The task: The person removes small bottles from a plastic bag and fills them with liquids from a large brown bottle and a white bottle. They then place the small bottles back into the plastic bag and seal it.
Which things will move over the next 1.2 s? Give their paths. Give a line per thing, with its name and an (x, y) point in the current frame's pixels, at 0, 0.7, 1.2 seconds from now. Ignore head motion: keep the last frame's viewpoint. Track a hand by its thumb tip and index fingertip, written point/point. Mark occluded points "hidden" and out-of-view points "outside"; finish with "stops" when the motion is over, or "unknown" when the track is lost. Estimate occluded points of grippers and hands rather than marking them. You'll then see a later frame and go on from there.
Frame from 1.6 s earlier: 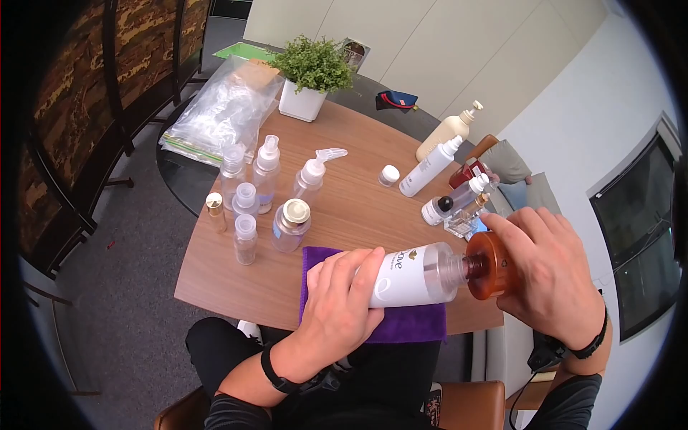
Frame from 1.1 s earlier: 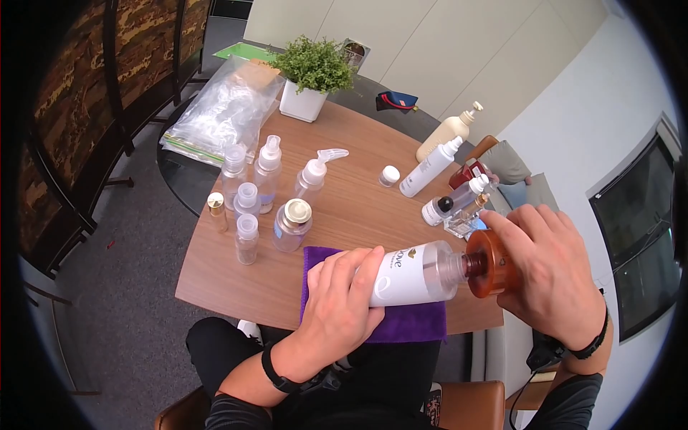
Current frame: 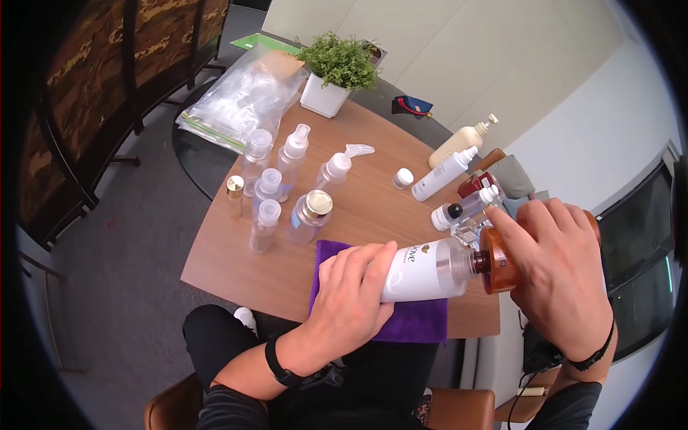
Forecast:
large brown bottle: (521, 255) (531, 246) (532, 243)

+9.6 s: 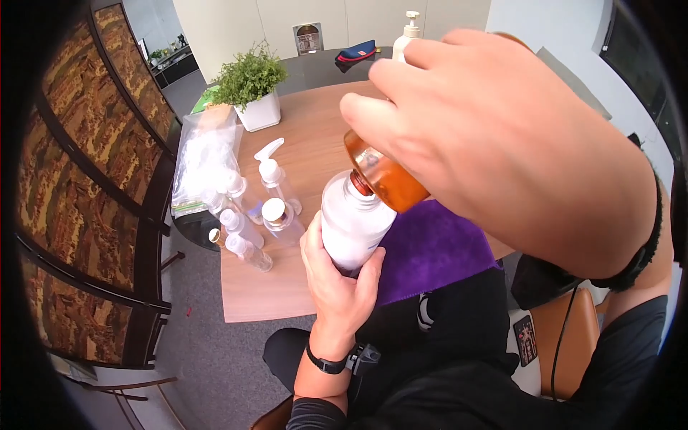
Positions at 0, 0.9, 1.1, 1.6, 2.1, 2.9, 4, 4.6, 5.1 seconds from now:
large brown bottle: (414, 156) (459, 172) (506, 204) (518, 150) (509, 141) stops
large white Dove bottle: (353, 224) (318, 245) (319, 246) (318, 244) (316, 243) (452, 223) (491, 190) stops
small wide clear bottle: (284, 224) (284, 224) (284, 224) (284, 224) (284, 224) (284, 224) (286, 211) (431, 241) (433, 244)
wide metallic screw cap: (274, 210) (274, 210) (274, 210) (274, 210) (274, 210) (274, 210) (276, 212) (425, 237) (423, 238)
left hand: (376, 252)/(323, 211) (355, 263)/(306, 231) (361, 263)/(321, 230) (370, 256)/(323, 230) (364, 255)/(325, 229) (456, 245)/(424, 195) (300, 223)/(269, 198) (442, 256)/(429, 211) (430, 243)/(423, 215)
right hand: (416, 150)/(381, 114) (454, 212)/(460, 132) (489, 231)/(502, 178) (508, 159)/(520, 132) (502, 156)/(517, 125) (446, 274)/(432, 180) (507, 239)/(520, 183) (424, 279)/(428, 208) (427, 271)/(424, 220)

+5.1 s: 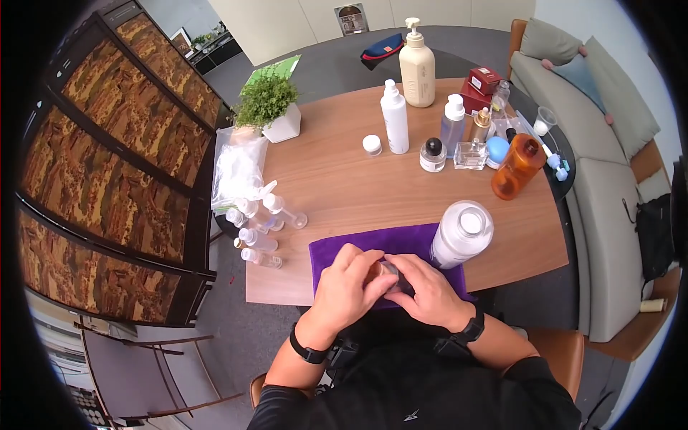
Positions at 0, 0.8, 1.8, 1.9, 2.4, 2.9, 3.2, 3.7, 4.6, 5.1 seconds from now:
large white Dove bottle: (460, 235) (460, 235) (462, 236) (462, 236) (462, 251) (441, 266) stops
wide metallic screw cap: (382, 271) (353, 250) stops
left hand: (387, 276)/(382, 253) (355, 259)/(345, 238) (398, 285)/(384, 253) (401, 284)/(386, 253) (398, 284)/(382, 254) (393, 285)/(380, 257) stops
right hand: (390, 294)/(389, 254) (387, 290)/(390, 248) (440, 278)/(494, 204) (430, 269)/(481, 196) (433, 273)/(457, 218) (434, 296)/(424, 249) (435, 294)/(421, 253) (439, 295)/(421, 251) stops

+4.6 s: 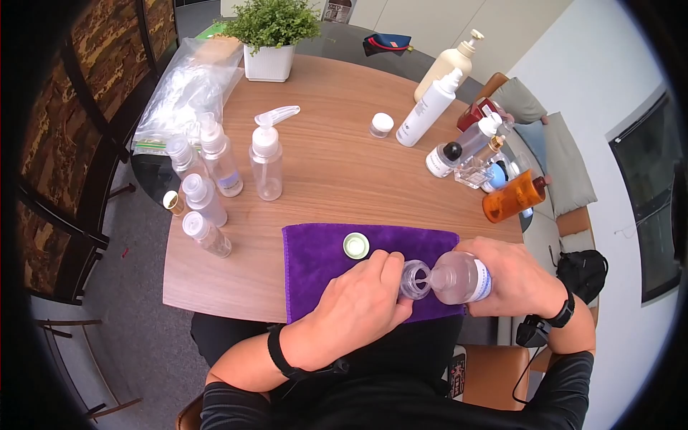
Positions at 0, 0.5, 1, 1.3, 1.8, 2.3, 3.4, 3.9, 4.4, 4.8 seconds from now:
large white Dove bottle: (466, 278) (465, 279) (465, 278) (465, 278) (465, 278) (465, 279) (462, 279) (526, 244) (515, 233) (516, 234)
small wide clear bottle: (413, 279) (413, 279) (413, 280) (413, 280) (413, 280) (413, 280) (411, 281) (399, 284) (383, 268) (383, 266)
right hand: (469, 307)/(455, 258) (468, 305)/(455, 257) (469, 306)/(456, 258) (470, 304)/(457, 258) (472, 304)/(459, 256) (472, 304)/(459, 258) (466, 306)/(454, 261) (501, 267)/(523, 216) (500, 242)/(521, 205) (533, 272)/(558, 246)

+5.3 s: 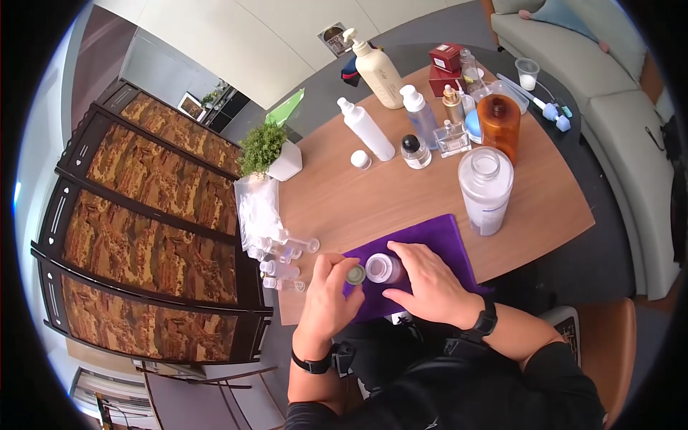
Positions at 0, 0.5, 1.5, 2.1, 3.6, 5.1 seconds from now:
small wide clear bottle: (384, 269) (387, 269) (432, 181) (441, 181) stops
wide metallic screw cap: (355, 275) (380, 267) (429, 173) (439, 169) stops
tiny clear vial: (270, 277) (270, 277) (270, 277) (270, 277) (270, 277) (417, 277)
small gold vial cap: (264, 274) (264, 274) (264, 274) (264, 274) (264, 274) (346, 262)
left hand: (357, 285)/(354, 259) (384, 283)/(380, 257) (439, 196)/(414, 157) (282, 269)/(253, 259) (265, 277)/(240, 270) (352, 270)/(347, 255)
right hand: (389, 291)/(391, 244) (387, 286)/(388, 251) (429, 288)/(429, 272) (431, 291)/(427, 273) (432, 286)/(429, 273) (401, 289)/(396, 271)

